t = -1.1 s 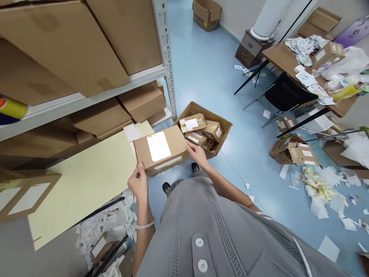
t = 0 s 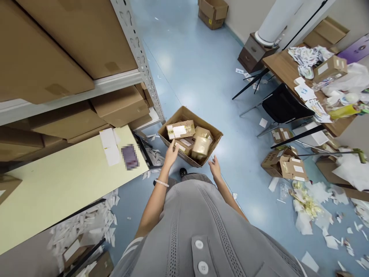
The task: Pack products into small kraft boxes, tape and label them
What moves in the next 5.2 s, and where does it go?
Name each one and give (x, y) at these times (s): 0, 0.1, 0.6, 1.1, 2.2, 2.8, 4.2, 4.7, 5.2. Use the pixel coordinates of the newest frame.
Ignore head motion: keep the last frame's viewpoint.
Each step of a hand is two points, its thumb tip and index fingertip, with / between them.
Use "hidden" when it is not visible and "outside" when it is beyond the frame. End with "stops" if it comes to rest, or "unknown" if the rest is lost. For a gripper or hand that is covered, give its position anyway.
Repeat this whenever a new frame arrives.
larger taped kraft box with labels: outside outside outside outside outside outside (204, 151) stops
left hand: (179, 145)/(175, 140) (168, 149)/(165, 145) (98, 192)/(97, 185) outside unknown
right hand: (209, 161)/(214, 155) (207, 159)/(211, 154) (162, 153)/(166, 143) (14, 184)/(30, 161) unknown

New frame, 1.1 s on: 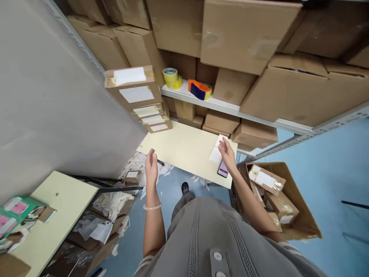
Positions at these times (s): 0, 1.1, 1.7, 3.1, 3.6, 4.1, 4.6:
larger taped kraft box with labels: (133, 86) (144, 91) (196, 110) (287, 228) stops
small labeled kraft box: (147, 111) (147, 111) (147, 111) (147, 111) (147, 111) (147, 111) (141, 99)
right hand: (220, 146)/(223, 137) (143, 96)/(159, 84) (204, 129)/(226, 117) outside (334, 196)/(338, 191) (212, 119)/(215, 114) (153, 102)/(160, 98)

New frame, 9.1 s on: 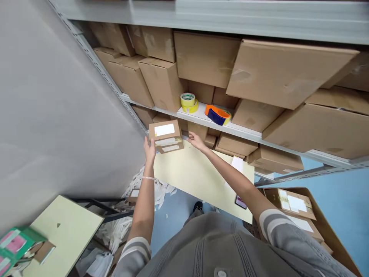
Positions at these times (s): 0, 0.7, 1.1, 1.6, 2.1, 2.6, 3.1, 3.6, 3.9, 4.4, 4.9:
small labeled kraft box: (165, 132) (167, 134) (166, 134) (169, 133) (194, 130) (234, 138) (273, 162) (313, 212) (325, 230) (325, 244) (314, 258)
left hand: (154, 138)/(147, 137) (153, 138)/(153, 137) (153, 140)/(150, 138) (155, 142)/(150, 137) (182, 144)/(173, 134) (228, 157)/(219, 140) (292, 188)/(276, 163) (361, 239)/(335, 209) outside/(346, 226) (366, 266)/(336, 232) (350, 272)/(327, 240)
right hand: (186, 140)/(188, 132) (172, 142)/(174, 134) (171, 144)/(175, 135) (178, 143)/(182, 134) (207, 149)/(213, 138) (262, 165)/(268, 156) (338, 213)/(347, 200) outside outside outside outside

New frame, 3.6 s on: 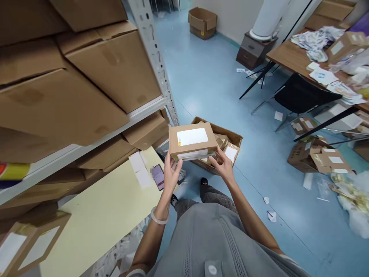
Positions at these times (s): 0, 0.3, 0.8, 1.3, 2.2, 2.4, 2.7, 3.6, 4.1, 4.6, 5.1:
small labeled kraft box: (193, 141) (205, 142) (213, 147) (216, 158) (195, 151) stops
small labeled kraft box: (30, 242) (30, 242) (30, 242) (30, 242) (30, 242) (30, 242) (30, 242) (30, 242) (37, 237) (53, 228) (52, 228)
left hand: (182, 160)/(171, 148) (201, 155)/(190, 145) (208, 157)/(197, 149) (211, 164)/(202, 153) (186, 138)/(183, 136) (187, 144)/(185, 142) (194, 157)/(193, 154) (58, 256)/(62, 248) outside outside outside
right hand: (210, 158)/(215, 144) (225, 152)/(229, 141) (230, 152)/(232, 143) (231, 157)/(233, 150) (213, 152)/(217, 147) (210, 154)/(214, 148) (206, 157)/(210, 150) (85, 223)/(94, 204) (11, 249)/(31, 226) (4, 233)/(29, 222) (1, 232)/(31, 219)

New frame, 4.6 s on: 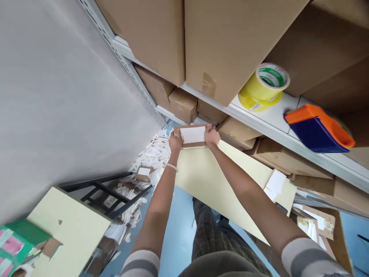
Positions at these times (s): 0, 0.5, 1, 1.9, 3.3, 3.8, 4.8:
small labeled kraft box: (193, 135) (193, 135) (194, 147) (270, 225) outside outside (323, 270)
left hand: (178, 129)/(176, 132) (178, 128)/(177, 130) (179, 146)/(174, 140) (282, 225)/(274, 204) outside outside/(314, 268) outside
right hand: (208, 125)/(209, 129) (208, 123)/(211, 129) (214, 142)/(213, 143) outside/(303, 265) outside outside outside

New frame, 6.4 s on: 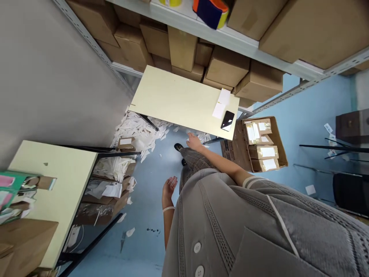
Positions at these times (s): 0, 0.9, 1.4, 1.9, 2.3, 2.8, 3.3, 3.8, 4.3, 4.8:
green and pink product box: (12, 182) (12, 182) (12, 182) (19, 175) (24, 170) (63, 162) (59, 161) (111, 117) (157, 112) (177, 108)
left hand: (170, 180)/(171, 177) (106, 188)/(108, 185) (2, 216)/(13, 210) unknown
right hand: (188, 141)/(187, 134) (121, 136)/(118, 132) (82, 164)/(82, 158) (68, 167)/(71, 160) (80, 162)/(84, 155) (52, 179)/(49, 173) (56, 174)/(54, 165) (103, 127)/(102, 120) (155, 118)/(155, 113) (177, 101)/(178, 98)

